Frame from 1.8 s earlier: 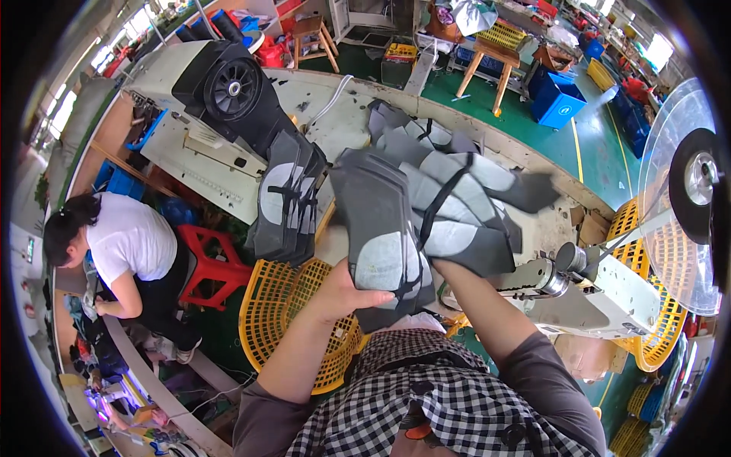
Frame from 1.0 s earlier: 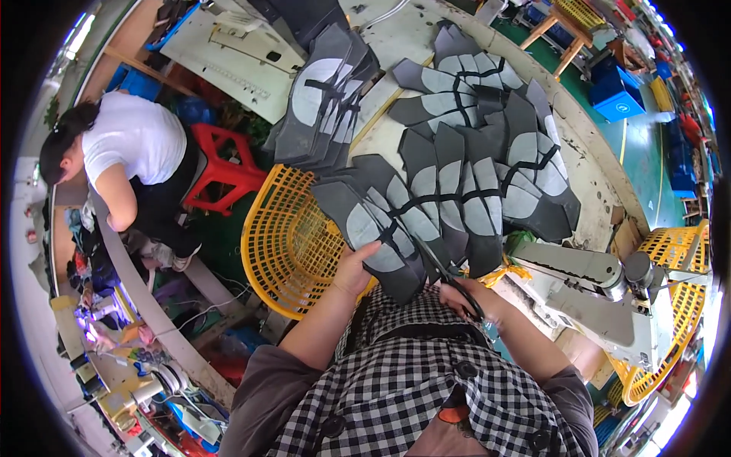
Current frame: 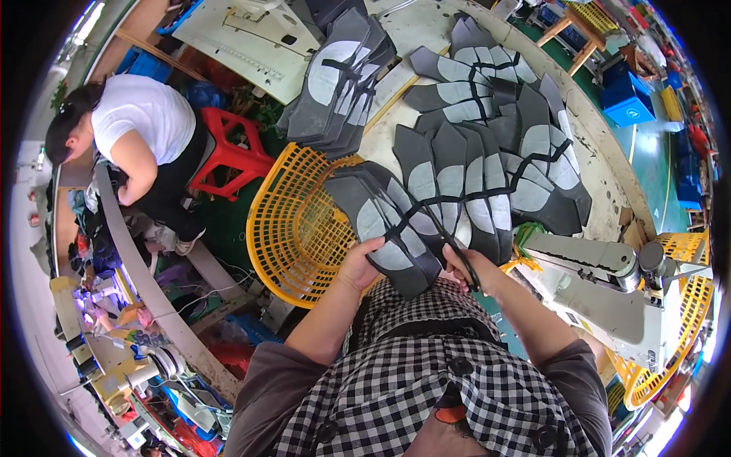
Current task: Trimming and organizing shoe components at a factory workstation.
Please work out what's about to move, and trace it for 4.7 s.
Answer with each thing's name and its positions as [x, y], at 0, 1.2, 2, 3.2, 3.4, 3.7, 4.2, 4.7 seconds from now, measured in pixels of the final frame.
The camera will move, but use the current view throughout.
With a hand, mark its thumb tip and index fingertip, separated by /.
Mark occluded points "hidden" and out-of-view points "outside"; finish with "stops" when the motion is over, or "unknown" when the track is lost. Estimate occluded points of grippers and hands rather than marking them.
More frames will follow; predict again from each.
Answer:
black scissors: [456, 251] [458, 253] [464, 255] [510, 253] [513, 255] [511, 249] [502, 252] [492, 272]
stack of gray shoe pieces: [383, 231] [404, 211] [405, 207] [451, 196] [468, 200] [457, 202] [443, 186] [345, 45]
strap-linked chain of gray shoe pieces: [491, 166] [501, 152] [505, 148] [516, 135] [513, 129] stops
left hand: [382, 240]/[391, 227] [411, 201]/[416, 199] [405, 217]/[412, 200] [445, 197]/[459, 189] [468, 190]/[479, 192] [459, 205]/[467, 195] [444, 211]/[445, 176] [350, 62]/[327, 30]
right hand: [446, 244]/[451, 272] [456, 239]/[444, 273] [463, 253]/[454, 281] [509, 240]/[493, 270] [511, 236]/[492, 265] [511, 236]/[498, 267] [495, 246]/[490, 271] [486, 266]/[478, 286]

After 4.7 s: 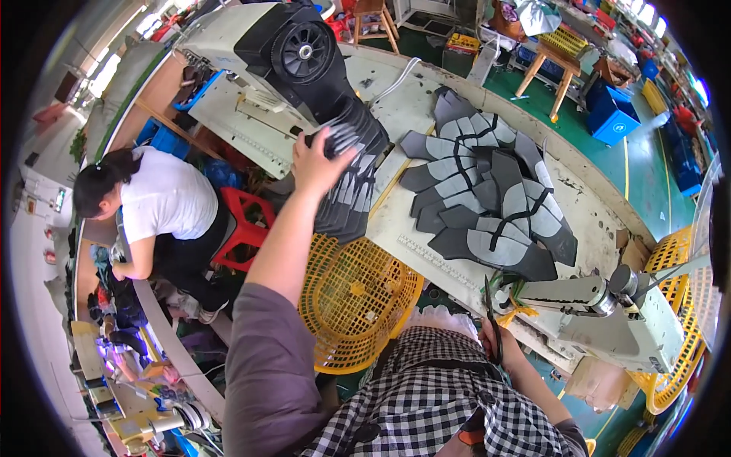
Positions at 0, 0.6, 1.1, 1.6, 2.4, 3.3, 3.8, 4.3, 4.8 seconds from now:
black scissors: [492, 322] [491, 327] [504, 342] [503, 342] [509, 343] [462, 319] [452, 314] [451, 312] [450, 296]
strap-linked chain of gray shoe pieces: [489, 189] [489, 189] [495, 185] [498, 180] [503, 176] [463, 210] [459, 213] [461, 211] [465, 198]
left hand: [347, 155]/[323, 127] [359, 151]/[342, 125] [512, 229]/[505, 217] [518, 196]/[512, 184] [552, 185]/[557, 181] [399, 285]/[393, 281] [397, 288]/[395, 275] [400, 292]/[400, 279] [405, 278]/[404, 268]
right hand: [486, 318]/[482, 337] [480, 334]/[481, 346] [493, 358]/[496, 362] [491, 356]/[494, 359] [498, 353]/[501, 359] [452, 328]/[464, 324] [446, 311]/[453, 334] [445, 306]/[447, 331] [440, 291]/[449, 313]

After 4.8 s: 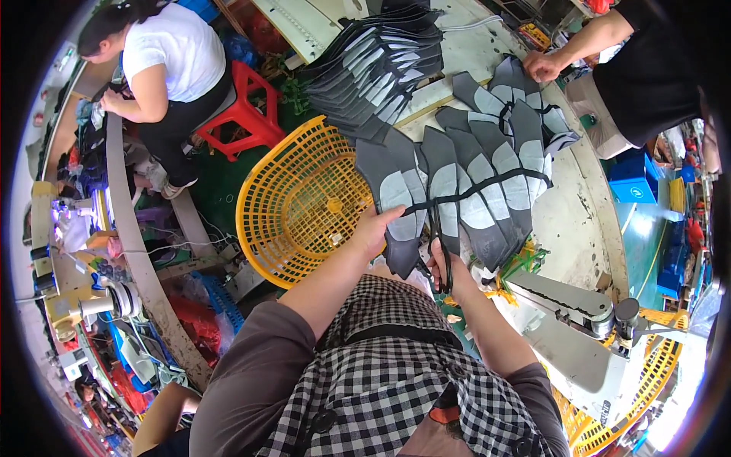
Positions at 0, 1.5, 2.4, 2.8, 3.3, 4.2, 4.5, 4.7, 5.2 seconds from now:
black scissors: [441, 249] [493, 247] [459, 229] [503, 239] [481, 265] [429, 252] [470, 235] [461, 230] [472, 209]
stack of gray shoe pieces: [395, 208] [452, 197] [421, 188] [466, 199] [409, 195] [362, 234] [398, 211] [405, 206] [411, 195]
strap-linked chain of gray shoe pieces: [493, 162] [512, 152] [503, 148] [516, 141] [491, 146] [453, 153] [476, 145] [477, 143] [484, 142]
left hand: [404, 210]/[405, 200] [463, 184]/[447, 189] [430, 187]/[427, 177] [474, 186]/[482, 189] [425, 215]/[417, 187] [361, 234]/[356, 218] [400, 203]/[406, 191] [410, 197]/[418, 191] [424, 186]/[435, 185]
right hand: [435, 240]/[431, 266] [494, 236]/[478, 261] [457, 219]/[444, 249] [501, 227]/[487, 250] [473, 254]/[469, 269] [412, 243]/[425, 257] [453, 222]/[467, 240] [448, 221]/[466, 236] [458, 210]/[480, 218]

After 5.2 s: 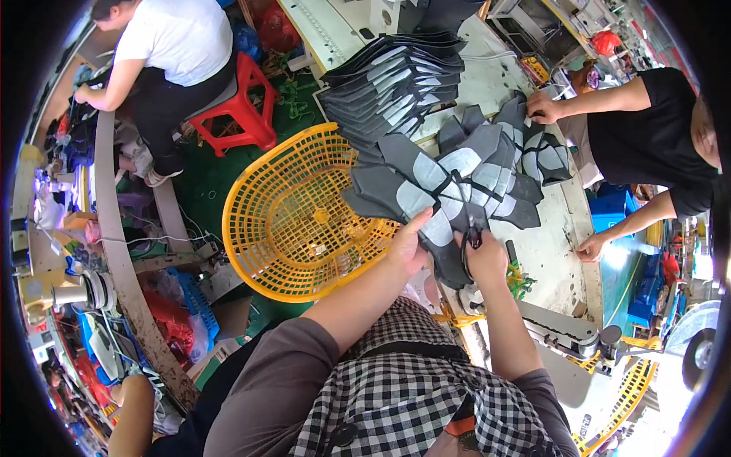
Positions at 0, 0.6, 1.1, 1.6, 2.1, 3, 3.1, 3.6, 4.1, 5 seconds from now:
black scissors: [471, 236] [442, 229] [469, 224] [439, 220] [450, 247] [442, 264] [451, 259] [454, 246] [433, 272] [429, 287]
stack of gray shoe pieces: [416, 217] [390, 220] [390, 223] [397, 213] [388, 219] [384, 227] [385, 225] [402, 213] [393, 210] [402, 66]
left hand: [430, 210]/[439, 210] [402, 230]/[397, 215] [385, 231]/[396, 223] [411, 236]/[401, 218] [390, 230]/[385, 209] [384, 242]/[387, 220] [385, 244]/[392, 221] [404, 225]/[410, 209] [400, 224]/[386, 193] [402, 85]/[389, 36]
right hand: [459, 236]/[476, 245] [432, 234]/[442, 232] [452, 229]/[461, 224] [440, 232]/[449, 225] [440, 244]/[455, 241] [431, 256]/[429, 281] [444, 256]/[440, 278] [449, 236]/[440, 260] [419, 270]/[422, 280] [415, 292]/[415, 301]

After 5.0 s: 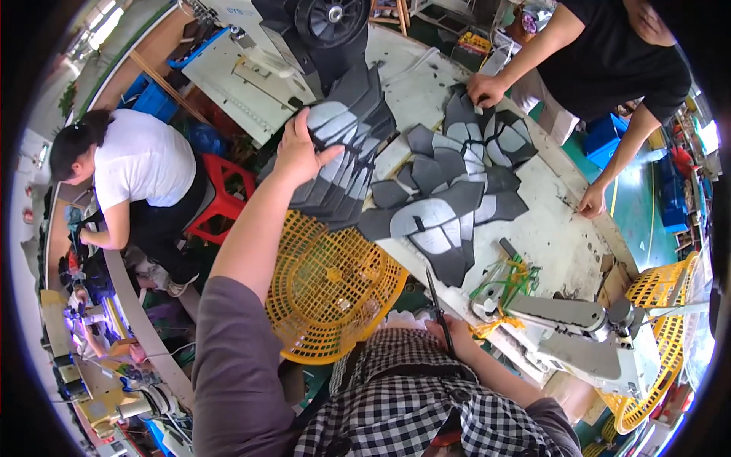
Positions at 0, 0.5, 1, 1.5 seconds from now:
black scissors: [440, 314] [447, 317] [454, 302] [440, 298]
stack of gray shoe pieces: [329, 128] [313, 136] stops
strap-linked chain of gray shoe pieces: [457, 189] [460, 193] [444, 212] [436, 217]
left hand: [336, 146]/[302, 107] [428, 233]/[424, 195] [412, 270]/[406, 259] [391, 273]/[386, 264]
right hand: [427, 324]/[432, 330] [431, 326]/[438, 331] [445, 303]/[446, 320] [431, 295]/[440, 316]

